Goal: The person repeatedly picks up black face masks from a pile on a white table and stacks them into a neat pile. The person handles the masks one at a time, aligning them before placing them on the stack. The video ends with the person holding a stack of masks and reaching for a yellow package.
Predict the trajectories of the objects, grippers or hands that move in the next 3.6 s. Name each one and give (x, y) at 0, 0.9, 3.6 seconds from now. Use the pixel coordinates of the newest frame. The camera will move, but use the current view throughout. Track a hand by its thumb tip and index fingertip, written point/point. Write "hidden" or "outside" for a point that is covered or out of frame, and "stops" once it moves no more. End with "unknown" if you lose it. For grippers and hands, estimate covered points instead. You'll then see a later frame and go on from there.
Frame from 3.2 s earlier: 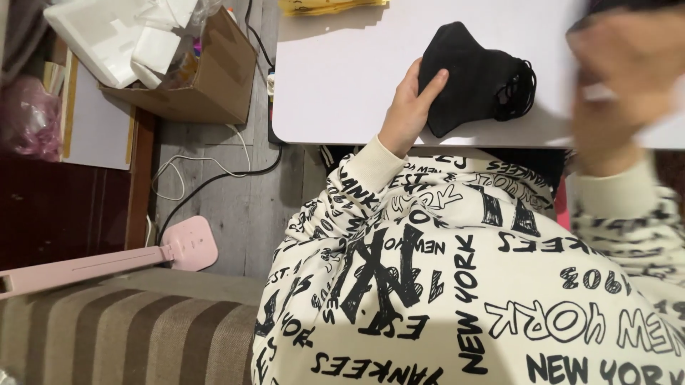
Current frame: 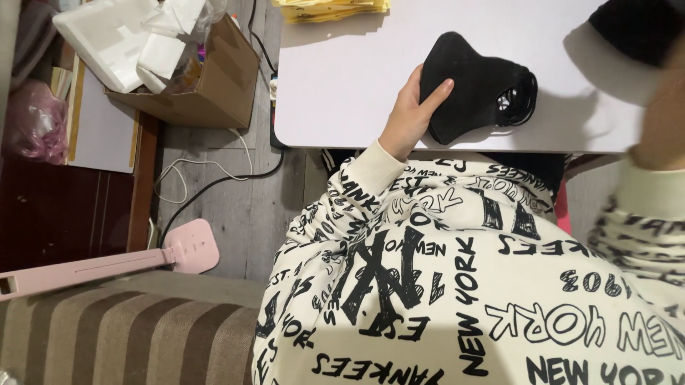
right hand: (680, 63)/outside (461, 145)/(472, 44) (594, 28)/(640, 22)

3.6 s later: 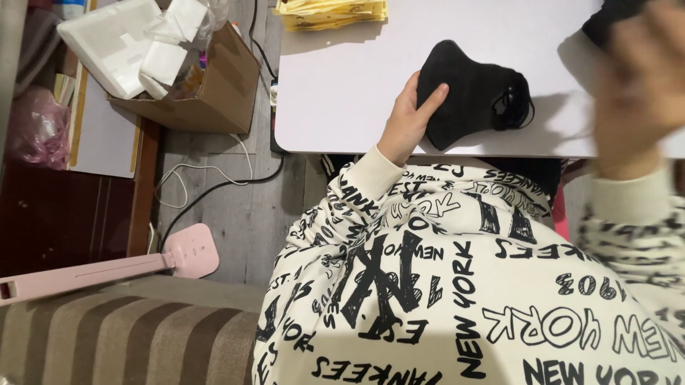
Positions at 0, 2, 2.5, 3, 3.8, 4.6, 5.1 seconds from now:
small stack of black face masks: (469, 95) (480, 88) (475, 79) (470, 70) (481, 48) (473, 71) (479, 65)
left hand: (444, 86)/(446, 72) (465, 73)/(450, 66) (457, 64)/(446, 61) (449, 63)/(439, 50) (453, 87)/(460, 53) (443, 74)/(433, 59) (455, 55)/(448, 53)

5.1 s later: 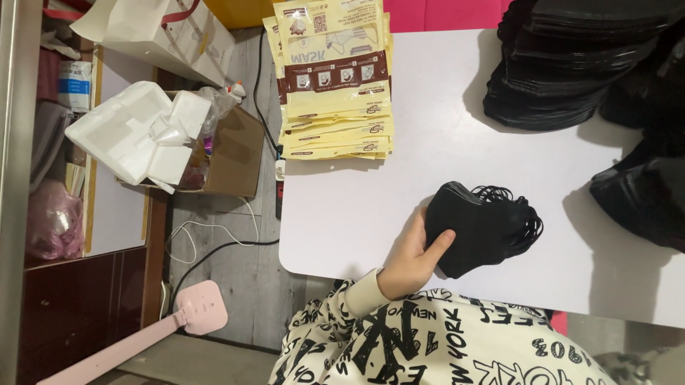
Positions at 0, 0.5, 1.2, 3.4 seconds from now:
small stack of black face masks: (476, 230) (469, 222) (466, 214) (470, 225)

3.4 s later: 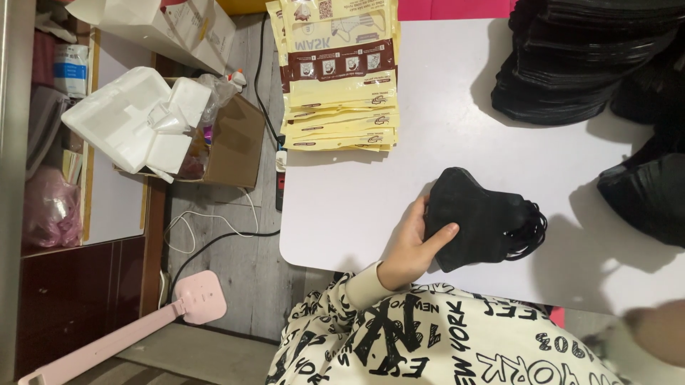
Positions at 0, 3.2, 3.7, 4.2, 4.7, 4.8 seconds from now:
small stack of black face masks: (476, 221) (474, 224) (477, 215) (482, 213) (471, 186) (459, 189)
left hand: (454, 223)/(443, 190) (450, 225)/(444, 195) (443, 219)/(441, 189) (451, 233)/(436, 189) (438, 225)/(444, 194) (427, 212)/(435, 184)
right hand: (601, 257)/(616, 270) (626, 273)/(635, 263) (465, 245)/(458, 234) (460, 259)/(453, 229) (481, 238)/(512, 181) (463, 230)/(487, 163)

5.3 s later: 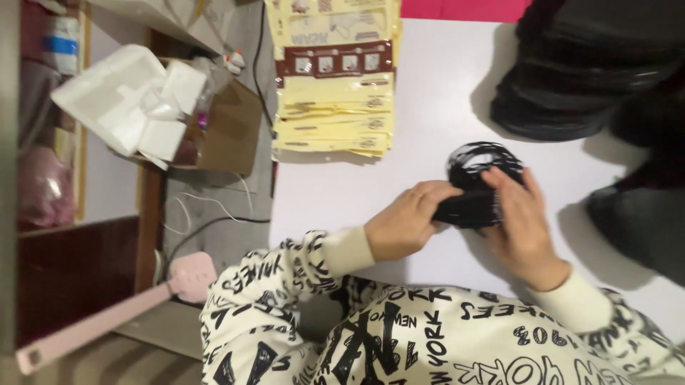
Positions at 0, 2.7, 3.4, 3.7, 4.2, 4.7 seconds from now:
small stack of black face masks: (473, 199) (468, 211) (470, 204) (479, 216) (474, 221) (470, 216)
left hand: (445, 224)/(458, 193) (448, 213)/(441, 178) (447, 213)/(451, 175) (443, 238)/(457, 216) (442, 233)/(460, 217) (440, 232)/(456, 214)
right hand: (482, 217)/(504, 188) (557, 283)/(576, 255) (457, 246)/(447, 226) (483, 248)/(515, 228) (491, 242)/(503, 207) (510, 243)/(496, 207)

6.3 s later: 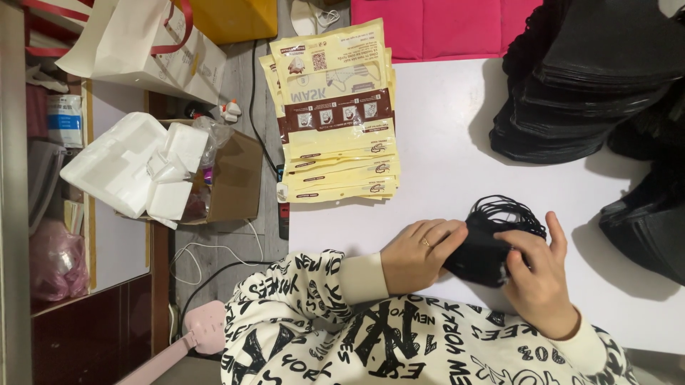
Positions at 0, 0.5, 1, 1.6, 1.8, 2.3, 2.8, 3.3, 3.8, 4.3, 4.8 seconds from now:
small stack of black face masks: (486, 249) (488, 252) (492, 265) (493, 270) stops
left hand: (460, 258)/(463, 229) (461, 259)/(469, 242) (458, 258)/(479, 269) (460, 264)/(478, 273) (460, 264)/(478, 273) (461, 266)/(477, 274) (465, 269)/(477, 274) (464, 268)/(476, 274) (464, 268)/(476, 274) (461, 267)/(473, 269) (449, 265)/(469, 267)
right hand: (514, 248)/(511, 245) (498, 254)/(526, 242) (527, 266)/(528, 264) (517, 272)/(527, 266) (518, 271)/(526, 266) (518, 271)/(526, 266) (514, 275)/(527, 267) (510, 274)/(526, 265) (510, 275)/(525, 265) (514, 271)/(526, 261) (504, 265)/(517, 240)

